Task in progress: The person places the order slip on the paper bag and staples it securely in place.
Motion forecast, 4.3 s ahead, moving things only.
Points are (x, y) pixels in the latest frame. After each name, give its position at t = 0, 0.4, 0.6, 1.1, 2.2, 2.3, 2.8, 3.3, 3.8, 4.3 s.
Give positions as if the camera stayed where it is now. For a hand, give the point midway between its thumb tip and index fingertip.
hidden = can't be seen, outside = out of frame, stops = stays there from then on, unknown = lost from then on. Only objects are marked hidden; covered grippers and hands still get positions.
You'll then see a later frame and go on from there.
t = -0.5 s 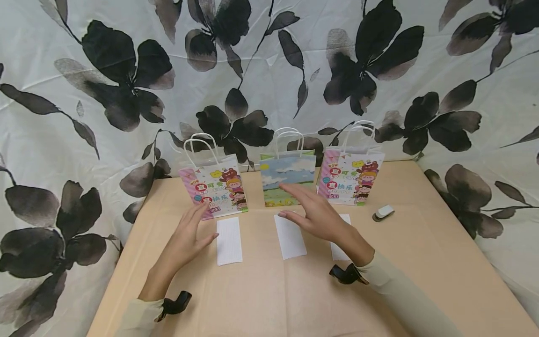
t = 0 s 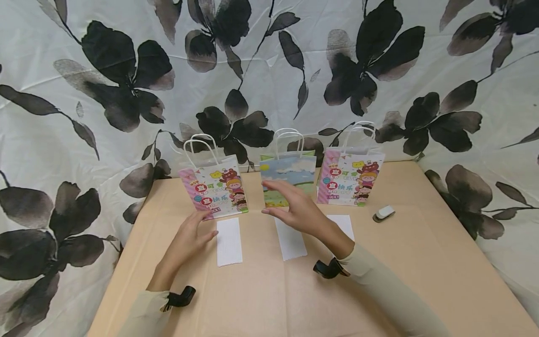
white paper order slip: (229, 242) (229, 242) (229, 242) (229, 242) (226, 236) (224, 231) (218, 207) (215, 197) (214, 192) (211, 191)
left hand: (211, 222) (214, 223) (215, 224) (218, 225) (212, 222) (210, 219) (201, 197) (197, 183) (196, 179) (193, 178)
right hand: (261, 198) (249, 193) (245, 191) (238, 185) (224, 165) (222, 165) (220, 165) (217, 165) (216, 167) (214, 170)

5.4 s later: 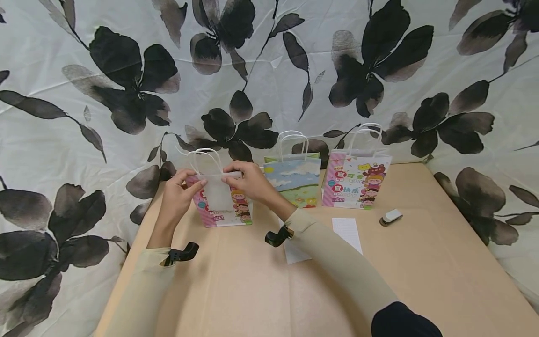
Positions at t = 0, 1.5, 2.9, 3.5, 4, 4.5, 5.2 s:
right hand: (220, 177) (219, 177) (289, 182) (327, 189) (346, 197) (363, 202) (383, 212)

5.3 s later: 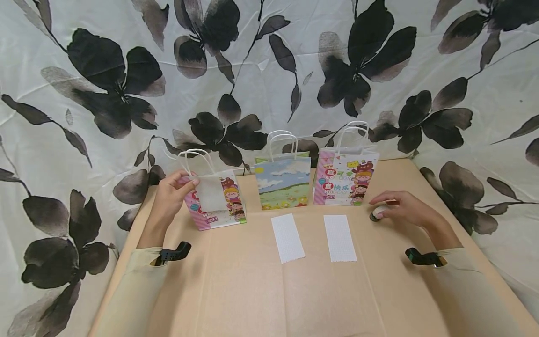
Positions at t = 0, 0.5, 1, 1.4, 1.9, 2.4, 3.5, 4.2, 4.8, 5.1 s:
small white stapler: (380, 213) (380, 213) (380, 213) (379, 212) (376, 213) (369, 207) (355, 204) (345, 196) (338, 196) (331, 194)
right hand: (373, 209) (380, 212) (380, 212) (379, 213) (378, 214) (371, 208) (356, 204) (346, 194) (338, 193) (331, 191)

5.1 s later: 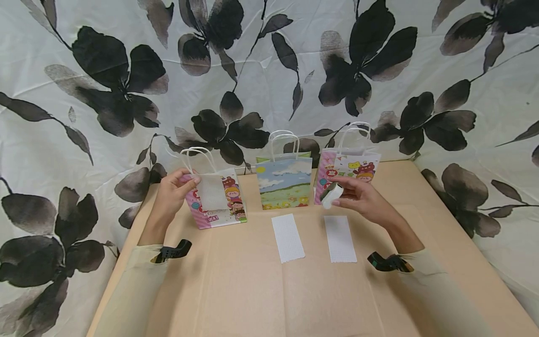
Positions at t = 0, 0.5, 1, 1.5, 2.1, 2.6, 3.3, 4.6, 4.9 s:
small white stapler: (332, 195) (318, 194) (301, 191) (284, 184) (268, 182) (258, 174) (239, 162) (209, 154) (204, 163)
right hand: (332, 191) (317, 191) (300, 186) (283, 180) (267, 177) (256, 170) (236, 157) (208, 148) (202, 153)

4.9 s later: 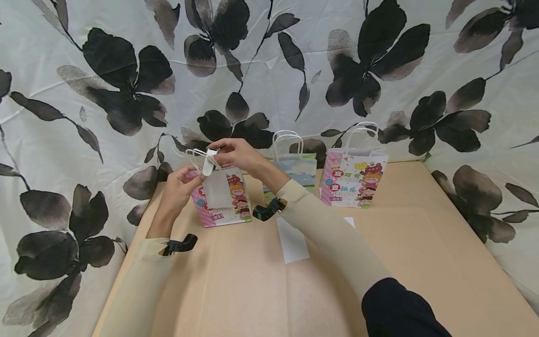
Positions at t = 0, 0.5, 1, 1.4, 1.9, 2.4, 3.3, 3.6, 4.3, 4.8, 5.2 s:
right hand: (208, 152) (205, 155) (202, 155) (203, 155) (203, 156) (205, 153) (205, 172) stops

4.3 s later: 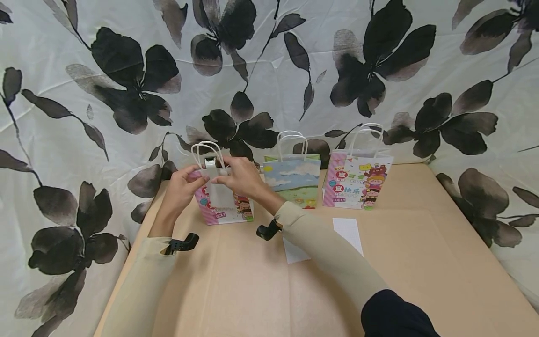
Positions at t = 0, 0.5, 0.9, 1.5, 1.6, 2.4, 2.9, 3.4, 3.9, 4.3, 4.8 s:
small white stapler: (211, 169) (212, 169) (211, 168) (210, 167) (209, 165) (215, 161) (222, 158) (230, 154) (238, 155) (252, 164) (275, 180)
left hand: (205, 174) (206, 172) (206, 174) (205, 172) (206, 172) (206, 172) (206, 173) (206, 173) (205, 173) (204, 173) (194, 170)
right hand: (211, 174) (211, 173) (211, 174) (209, 169) (209, 165) (207, 158) (219, 159) (227, 154) (235, 156) (248, 164) (273, 182)

